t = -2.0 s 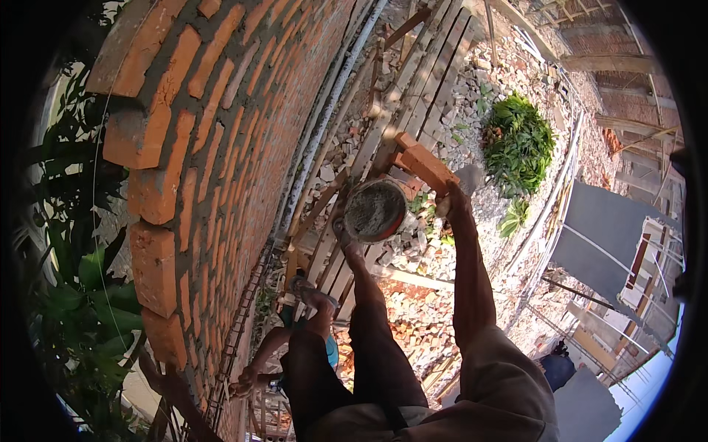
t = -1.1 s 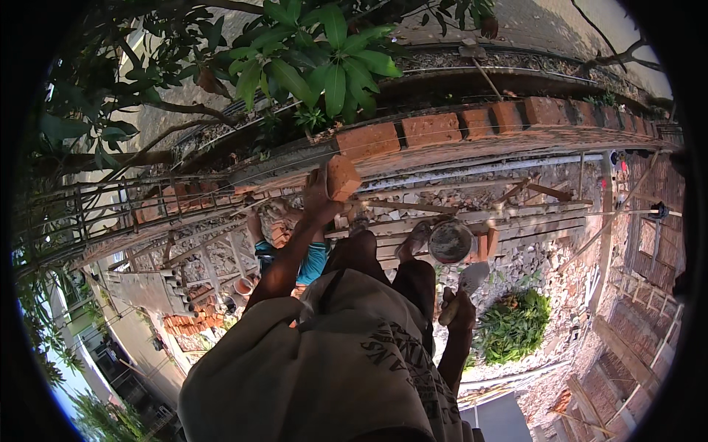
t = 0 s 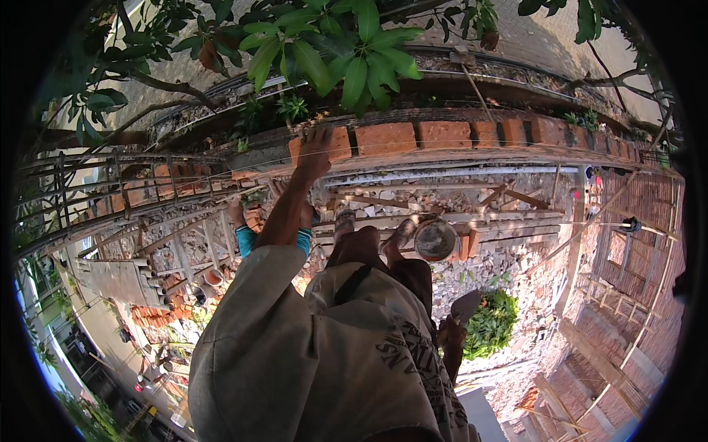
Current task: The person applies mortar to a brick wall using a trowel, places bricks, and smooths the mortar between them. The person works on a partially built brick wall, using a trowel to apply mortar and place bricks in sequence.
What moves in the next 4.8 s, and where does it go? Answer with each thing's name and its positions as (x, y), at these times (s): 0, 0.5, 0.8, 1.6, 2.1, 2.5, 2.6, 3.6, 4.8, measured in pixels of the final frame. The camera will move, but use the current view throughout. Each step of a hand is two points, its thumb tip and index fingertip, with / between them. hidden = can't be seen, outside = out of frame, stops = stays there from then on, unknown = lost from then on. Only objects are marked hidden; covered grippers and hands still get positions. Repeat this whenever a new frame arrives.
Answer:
steel trowel with wooden handle: (464, 311) (436, 265) (387, 204) (372, 174) (456, 269) (467, 233) (463, 225) (505, 252) (451, 288)
red clay brick: (473, 243) (473, 243) (473, 243) (473, 243) (473, 243) (473, 243) (471, 243) (463, 237) (255, 163)
left hand: (325, 160)/(333, 127) (303, 157)/(312, 134) (305, 151)/(314, 130) (294, 150)/(305, 132) (250, 154)/(251, 132) (208, 139)/(205, 119) (212, 133)/(208, 113) (428, 254)/(425, 213) (265, 169)/(259, 142)
right hand: (451, 316)/(447, 320) (430, 298)/(435, 294) (399, 250)/(403, 229) (389, 224)/(392, 201) (440, 280)/(444, 283) (460, 252)/(469, 246) (459, 242)/(469, 236) (474, 263)/(471, 264) (435, 310)/(444, 314)

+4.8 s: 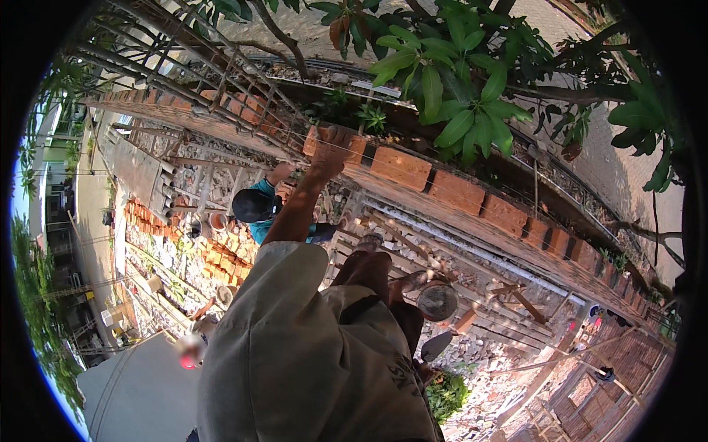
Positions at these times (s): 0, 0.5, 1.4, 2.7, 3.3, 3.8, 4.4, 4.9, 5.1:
steel trowel with wooden handle: (434, 349) (443, 344) (445, 336) (417, 238) (356, 170) (355, 173) (417, 286) (400, 339) (416, 336)
left hand: (339, 157)/(348, 131) (341, 144)/(348, 124) (343, 149)/(349, 128) (330, 164)/(314, 158) (326, 156)/(325, 152) (315, 149)/(317, 148) (301, 145)/(305, 155) (385, 188)/(403, 156) (397, 176)/(415, 155)
right hand: (410, 361)/(415, 368) (423, 352)/(426, 360) (428, 349)/(431, 358) (415, 291)/(425, 274) (354, 187)/(358, 167) (349, 181)/(354, 172) (404, 320)/(415, 315) (386, 351)/(385, 357) (401, 350)/(402, 355)

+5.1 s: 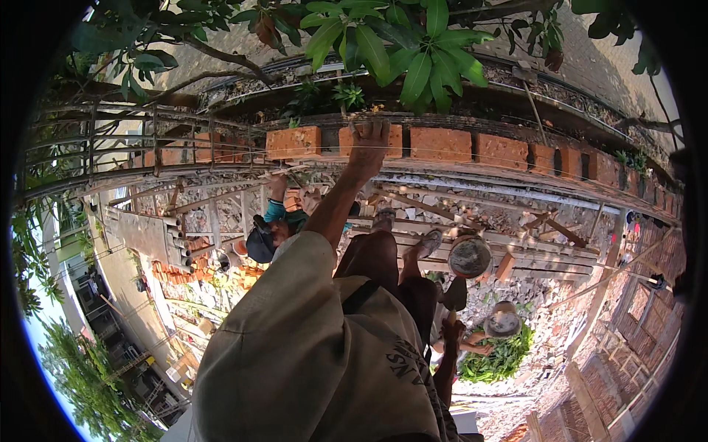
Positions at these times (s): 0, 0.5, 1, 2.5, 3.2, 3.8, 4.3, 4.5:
steel trowel with wooden handle: (455, 301) (452, 291) (448, 284) (348, 197) (417, 208) (448, 243) (448, 178) (456, 188)
red clay brick: (371, 141) (361, 141) (363, 139) (364, 141) (360, 139) (356, 140) (356, 129) (356, 129)
left hand: (376, 149)/(385, 121) (371, 148)/(378, 121) (374, 148)/(379, 120) (344, 144)/(352, 123) (383, 155)/(383, 117) (407, 155)/(417, 124) (406, 156)/(414, 123) (403, 160)/(414, 122)
right hand: (444, 320)/(446, 324) (443, 312)/(446, 318) (439, 307)/(442, 313) (346, 192)/(340, 196) (403, 231)/(396, 233) (424, 263)/(421, 266) (429, 231)/(453, 213) (428, 241)/(450, 228)

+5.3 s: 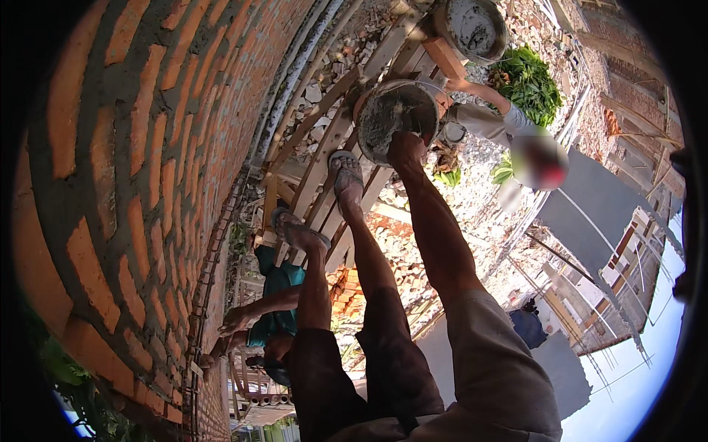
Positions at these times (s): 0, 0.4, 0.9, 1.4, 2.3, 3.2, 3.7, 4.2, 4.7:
steel trowel with wooden handle: (405, 122) (408, 117) (409, 132) (397, 130) (387, 139) (391, 158) (107, 262) hidden (80, 45)
left hand: (214, 269)/(212, 259) (281, 225)/(277, 222) (287, 222)/(284, 218) (287, 222)/(285, 217) (286, 224)/(283, 217) (117, 376)/(98, 351) (193, 407)/(157, 398) (271, 398)/(268, 395) (291, 402)/(300, 407)
right hand: (404, 149)/(407, 149) (415, 146)/(416, 145) (415, 155)/(416, 155) (402, 158)/(401, 161) (400, 162)/(405, 168) (409, 200)/(415, 209) (217, 342)/(222, 328) (100, 347)/(106, 295) (193, 144)/(173, 90)

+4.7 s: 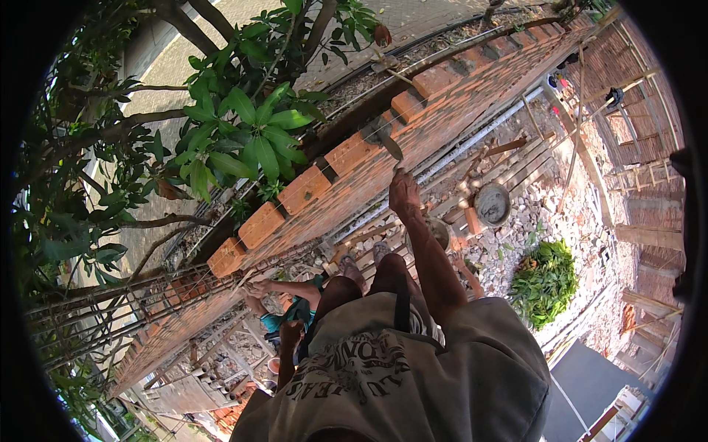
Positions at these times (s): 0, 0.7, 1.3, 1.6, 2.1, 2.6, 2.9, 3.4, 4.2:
steel trowel with wooden handle: (392, 148) (388, 185) (399, 175) (407, 128) (380, 151) (360, 144) (349, 183) (341, 175) (370, 156)
left hand: (302, 319)/(301, 331) (292, 322)/(293, 329) (286, 319)/(287, 327) (285, 317)/(285, 328) (291, 323)/(291, 332) (293, 322)/(293, 330) (296, 323)/(295, 332) (298, 324)/(297, 325) (299, 324)/(298, 324)
right hand: (397, 184)/(400, 174) (391, 185)/(384, 190) (397, 198)/(400, 194) (413, 156)/(417, 150) (399, 162)/(402, 155) (375, 181)/(374, 169) (343, 210)/(349, 199) (349, 210)/(354, 203) (379, 188)/(384, 175)

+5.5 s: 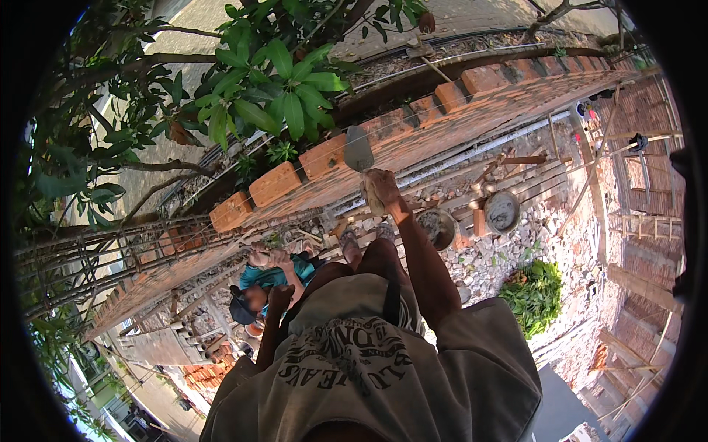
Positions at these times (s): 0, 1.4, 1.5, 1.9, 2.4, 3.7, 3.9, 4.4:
steel trowel with wooden handle: (360, 158) (357, 183) (352, 177) (367, 202) (442, 246) (395, 213) (349, 181) (334, 151)
left hand: (294, 289)/(290, 296) (283, 289)/(281, 295) (283, 288)/(282, 294) (283, 292)/(277, 299) (321, 292)/(316, 296) (297, 308)/(299, 315) (307, 300)/(311, 308) (306, 315)/(308, 323)
right hand: (366, 175)/(366, 180) (360, 179)/(352, 181) (356, 176)/(349, 178) (368, 219)/(368, 222) (438, 257)/(439, 257) (417, 238)/(418, 236) (378, 205)/(376, 186) (339, 191)/(343, 184)

